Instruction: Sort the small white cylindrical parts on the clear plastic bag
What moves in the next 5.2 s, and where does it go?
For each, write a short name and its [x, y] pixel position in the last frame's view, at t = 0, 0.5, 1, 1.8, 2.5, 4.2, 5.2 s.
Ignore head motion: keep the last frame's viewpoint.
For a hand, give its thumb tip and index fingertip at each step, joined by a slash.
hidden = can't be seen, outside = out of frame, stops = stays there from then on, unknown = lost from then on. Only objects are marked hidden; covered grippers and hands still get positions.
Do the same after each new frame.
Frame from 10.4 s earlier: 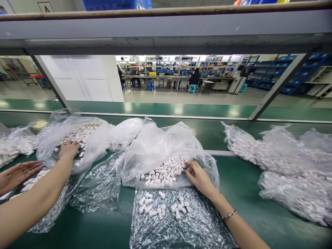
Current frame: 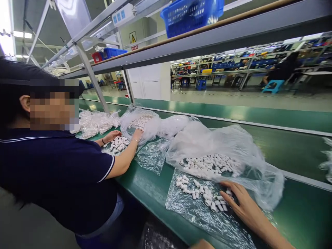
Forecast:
large translucent plastic bag of white parts: [217, 157] [217, 157] [214, 158] [214, 157] [214, 158] [211, 154] [208, 158]
right hand: [222, 192]/[219, 184] [226, 193]/[222, 188] [228, 190]/[224, 188] [242, 187]/[240, 185] [238, 188]/[238, 187] [183, 159]/[182, 157] [240, 208]/[233, 200]

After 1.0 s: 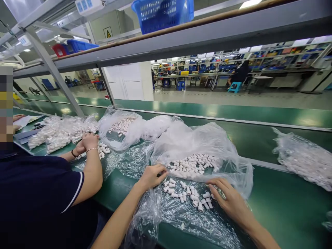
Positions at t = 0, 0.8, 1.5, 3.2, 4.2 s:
left hand: [166, 173]/[167, 174] [165, 171]/[166, 171] [165, 171]/[164, 165] [161, 164]/[159, 163] [163, 167]/[160, 170]
right hand: [211, 187]/[207, 185] [222, 180]/[220, 178] [219, 182]/[218, 180] [168, 160]/[167, 159] [222, 202]/[216, 195]

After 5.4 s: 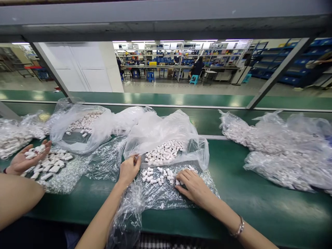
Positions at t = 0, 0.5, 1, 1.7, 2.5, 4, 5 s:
large translucent plastic bag of white parts: [166, 141] [166, 141] [166, 141] [166, 141] [166, 141] [167, 137] [158, 135]
left hand: [140, 157]/[138, 157] [140, 157]/[138, 157] [140, 157]/[139, 158] [140, 157]/[139, 156] [140, 156]/[139, 156] [140, 154]/[139, 157] [139, 154]/[136, 150]
right hand: [177, 184]/[178, 182] [173, 182]/[170, 179] [170, 175]/[166, 170] [168, 170]/[165, 169] [151, 183]/[149, 179] [163, 151]/[162, 151] [162, 153]/[162, 151]

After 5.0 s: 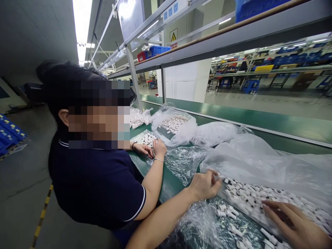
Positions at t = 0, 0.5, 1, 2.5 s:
large translucent plastic bag of white parts: [270, 180] [288, 194] [292, 197] [285, 189]
left hand: [222, 183]/[217, 175] [220, 183]/[217, 179] [222, 184]/[217, 182] [222, 184]/[220, 181]
right hand: [264, 209]/[262, 204] [287, 209]/[279, 207] [286, 212]/[278, 210] [280, 210]/[279, 209]

